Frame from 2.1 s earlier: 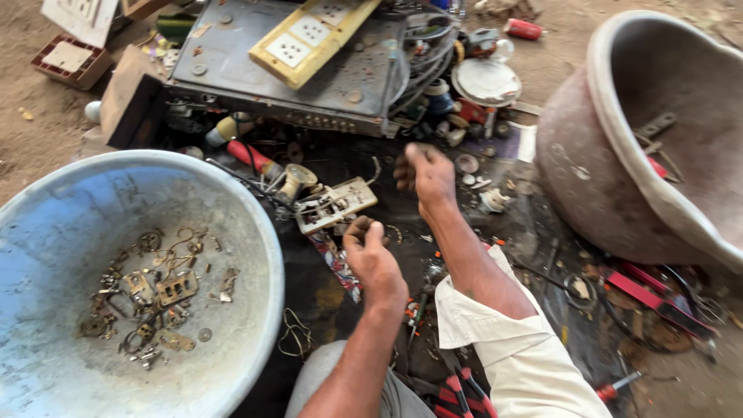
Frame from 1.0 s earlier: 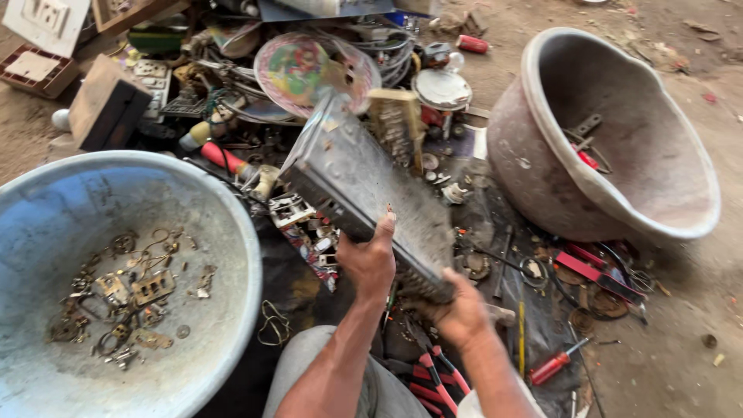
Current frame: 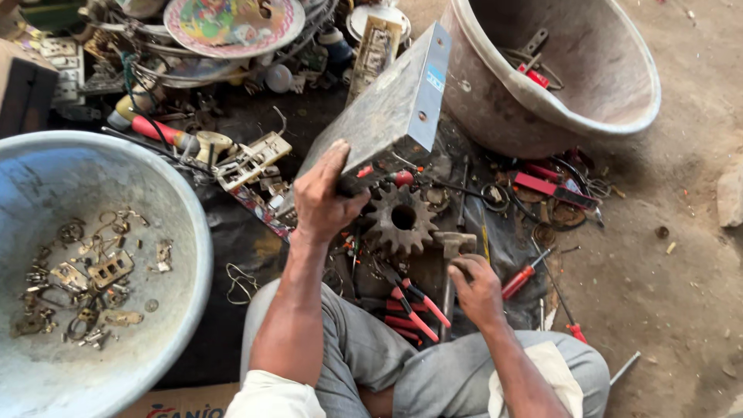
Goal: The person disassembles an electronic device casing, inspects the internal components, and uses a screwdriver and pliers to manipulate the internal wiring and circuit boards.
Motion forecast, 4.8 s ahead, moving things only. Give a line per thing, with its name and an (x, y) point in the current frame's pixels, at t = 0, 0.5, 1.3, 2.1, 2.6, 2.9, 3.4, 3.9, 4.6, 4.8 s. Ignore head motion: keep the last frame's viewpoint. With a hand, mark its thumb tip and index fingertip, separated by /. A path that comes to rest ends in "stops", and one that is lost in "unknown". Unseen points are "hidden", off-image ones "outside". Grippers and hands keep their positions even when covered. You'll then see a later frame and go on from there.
dark grey metal device casing: (377, 114) (346, 157) (360, 184) (369, 173) (372, 170) (377, 175) (374, 178) (377, 177) (374, 184) (372, 182)
green-handled screwdriver: hidden hidden hidden hidden (359, 268) (418, 283) hidden hidden (495, 212) (476, 199)
left hand: (360, 176)/(341, 142) (313, 169)/(300, 167) (334, 185)/(314, 186) (342, 169)/(319, 163) (349, 175)/(315, 179) (354, 181)/(329, 169) (346, 178)/(330, 177) (368, 199)/(345, 207) (357, 205)/(343, 202) (351, 207)/(349, 208)
right hand: (453, 269)/(456, 263) (426, 286)/(431, 276) (412, 310)/(416, 281) (348, 252)/(352, 256) (362, 284)/(361, 248) (444, 298)/(438, 280) (412, 278)/(408, 259) (407, 269)/(406, 257) (490, 220)/(485, 212) (473, 203)/(467, 194)

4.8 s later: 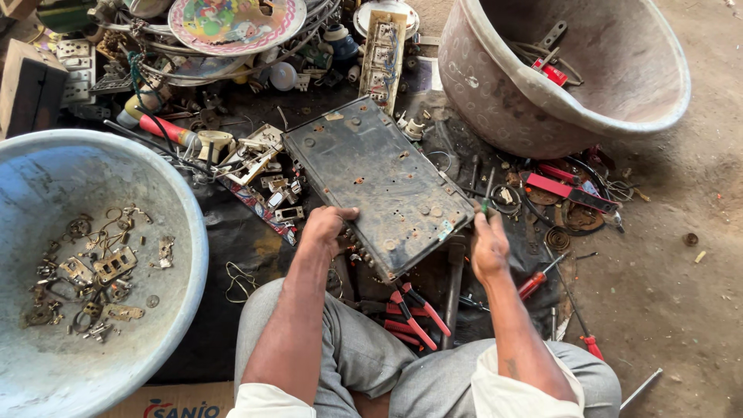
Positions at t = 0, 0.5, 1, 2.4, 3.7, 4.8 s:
dark grey metal device casing: (378, 183) (396, 152) (371, 186) (334, 174) (350, 171) (345, 169)
green-handled screwdriver: (486, 202) (471, 272) (389, 284) hidden (418, 275) hidden
small green circuit board with wires: hidden (484, 167) (434, 220) (377, 196) (406, 258) hidden
left hand: (357, 209)/(356, 210) (352, 152)/(344, 163) (415, 252)/(387, 207) (352, 218)/(344, 191) (358, 229)/(358, 199) (399, 194)/(388, 164)
right hand: (482, 206)/(476, 197) (470, 275)/(467, 262) (393, 289)/(387, 273) (366, 220)/(365, 198) (440, 269)/(433, 260) (380, 253)/(382, 254)

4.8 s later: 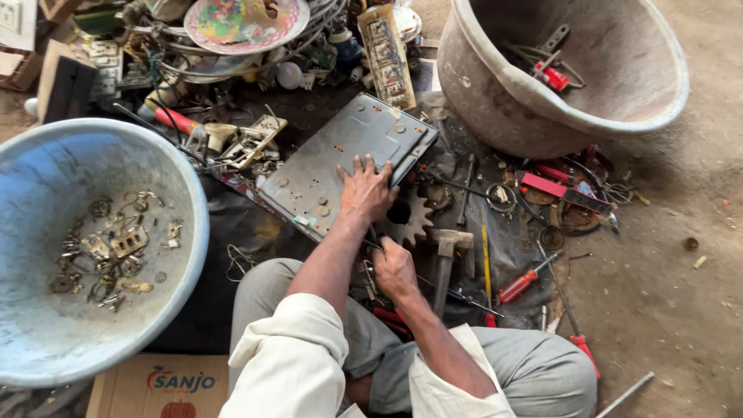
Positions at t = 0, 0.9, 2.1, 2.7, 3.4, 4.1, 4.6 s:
dark grey metal device casing: (346, 165) (335, 159) (330, 150) (331, 147) (329, 142) (361, 156) (364, 157)
left hand: (397, 190)/(388, 161) (385, 181)/(377, 154) (362, 206)/(345, 186) (351, 213)/(354, 178) (351, 192)/(351, 171) (306, 197)/(322, 176) (308, 200)/(316, 162)
right hand: (375, 246)/(377, 247) (414, 326)/(411, 326) (665, 333)/(679, 314) (393, 193)/(389, 201) (723, 373)/(727, 374) (364, 218)/(372, 173) (379, 223)/(374, 178)

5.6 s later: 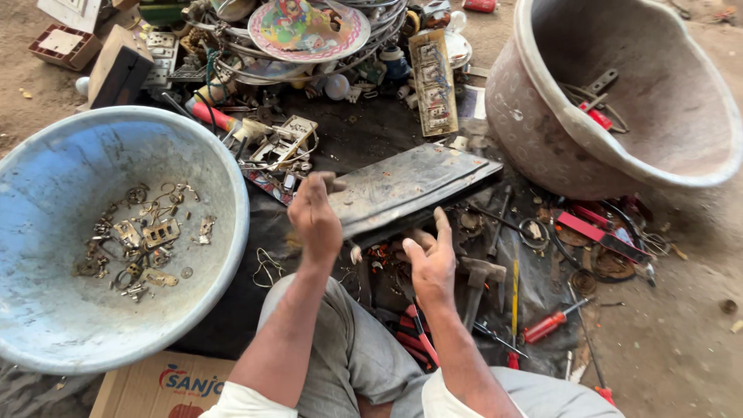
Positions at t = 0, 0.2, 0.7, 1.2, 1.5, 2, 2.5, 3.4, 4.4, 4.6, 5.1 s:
dark grey metal device casing: (406, 192) (406, 205) (406, 196) (417, 203) (423, 201) (424, 206) (425, 204) (428, 177) stops
green-handled screwdriver: hidden hidden (455, 310) (445, 301) (465, 290) (506, 267) (484, 238) (461, 296) stops
left hand: (310, 181)/(335, 185) (344, 211)/(356, 205) (352, 196)/(346, 212) (372, 217)/(357, 214) (380, 221)/(364, 217) (377, 228)/(315, 222) (376, 234)/(359, 224) (397, 204)/(377, 219) stops
right hand: (408, 243)/(435, 212) (426, 258)/(447, 232) (450, 315)/(457, 302) (443, 306)/(449, 296) (436, 295)/(439, 297) (512, 265)/(528, 247) (479, 239)/(484, 219) (468, 297)/(456, 295) (473, 289)/(456, 285) stops

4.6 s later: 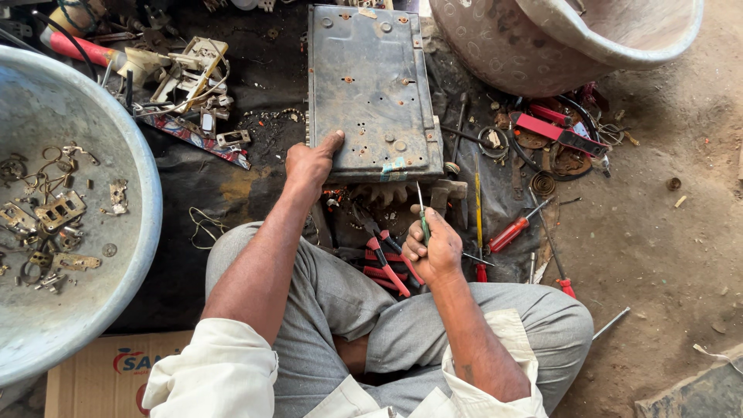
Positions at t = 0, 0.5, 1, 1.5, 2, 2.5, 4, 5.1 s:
green-handled screwdriver: (423, 221) (425, 219) (422, 209) (426, 218) (426, 221) (425, 204) (426, 217) (429, 201)
right hand: (433, 209)/(416, 209) (435, 210)/(417, 209) (423, 207)/(421, 203) (425, 200)/(419, 200) (429, 199)/(419, 204) (418, 202)/(427, 203) (430, 201)/(422, 201) (417, 202)/(428, 205)

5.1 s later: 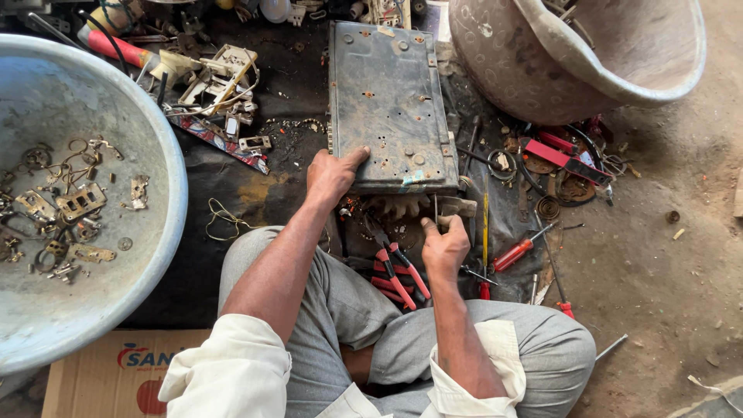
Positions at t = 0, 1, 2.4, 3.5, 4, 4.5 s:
green-handled screwdriver: (437, 218) (459, 216) (455, 197) (380, 220) stops
left hand: (365, 151)/(336, 164) (370, 151)/(335, 161) (369, 152)/(340, 169) (376, 150)/(372, 168) stops
right hand: (425, 219)/(435, 222) (439, 205)/(438, 209) (439, 193)/(438, 197) (382, 227)/(375, 223) (379, 226)/(372, 221) (372, 227)/(376, 221)

